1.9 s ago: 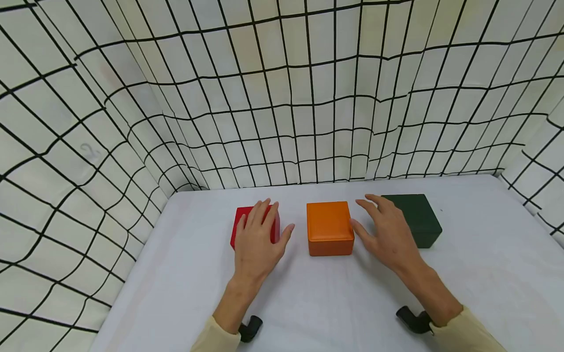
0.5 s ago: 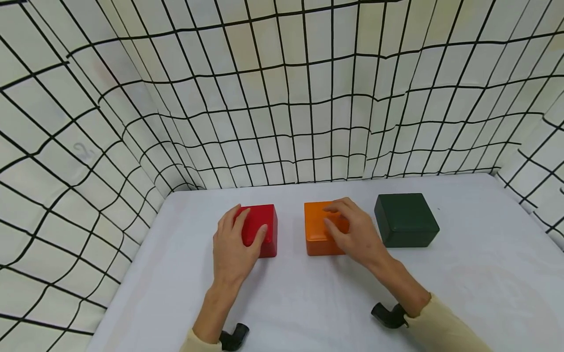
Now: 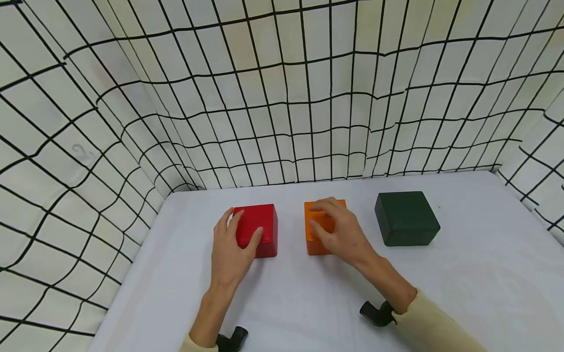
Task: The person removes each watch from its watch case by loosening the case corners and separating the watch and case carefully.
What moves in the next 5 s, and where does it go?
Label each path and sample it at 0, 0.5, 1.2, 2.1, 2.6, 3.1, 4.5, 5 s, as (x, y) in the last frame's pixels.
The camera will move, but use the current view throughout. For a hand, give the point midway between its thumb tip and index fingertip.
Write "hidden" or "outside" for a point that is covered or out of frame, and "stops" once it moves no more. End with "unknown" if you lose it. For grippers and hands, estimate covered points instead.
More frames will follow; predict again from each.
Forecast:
left hand: (241, 222) (234, 222) (234, 228) stops
right hand: (299, 216) (284, 220) (275, 218) (263, 219) (259, 220) (254, 223) (247, 229) (247, 228)

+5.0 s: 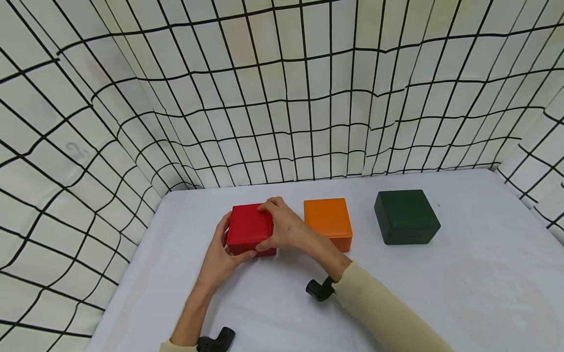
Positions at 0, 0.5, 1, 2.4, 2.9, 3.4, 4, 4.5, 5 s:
right hand: (246, 227) (247, 226) (246, 222) (245, 211) (245, 209) (245, 206) (245, 203) stops

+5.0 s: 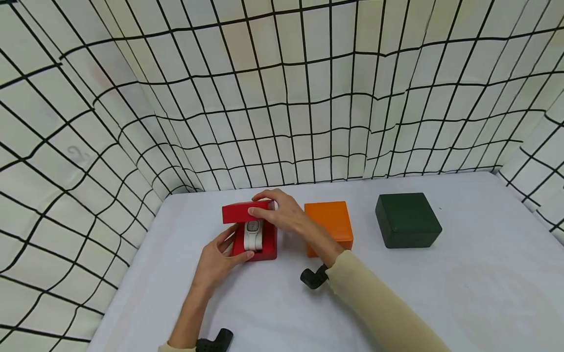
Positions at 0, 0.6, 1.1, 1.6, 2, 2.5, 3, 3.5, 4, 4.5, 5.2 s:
right hand: (242, 204) (238, 202) (239, 200) (239, 199) (241, 198) (242, 195) (243, 189) (245, 186) (246, 186) (252, 188) (256, 195)

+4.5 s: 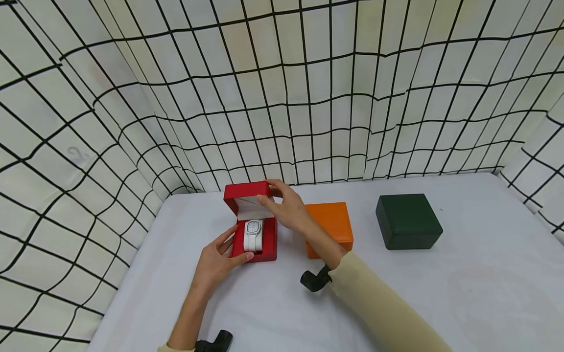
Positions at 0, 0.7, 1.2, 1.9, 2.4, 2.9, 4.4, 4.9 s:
right hand: (252, 189) (255, 196) (253, 210) (243, 224) (241, 229) stops

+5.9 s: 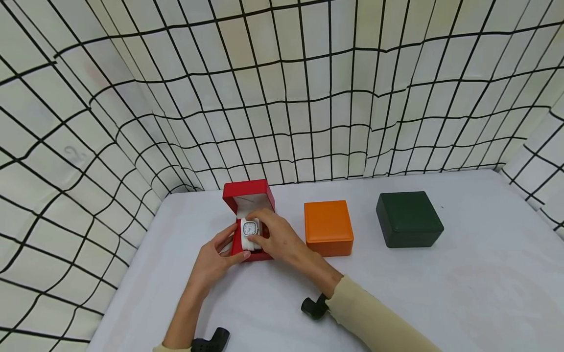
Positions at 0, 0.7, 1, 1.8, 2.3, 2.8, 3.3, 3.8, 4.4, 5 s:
left hand: (232, 237) (232, 236) (232, 236) (232, 237) (230, 237) (225, 227) (229, 224) stops

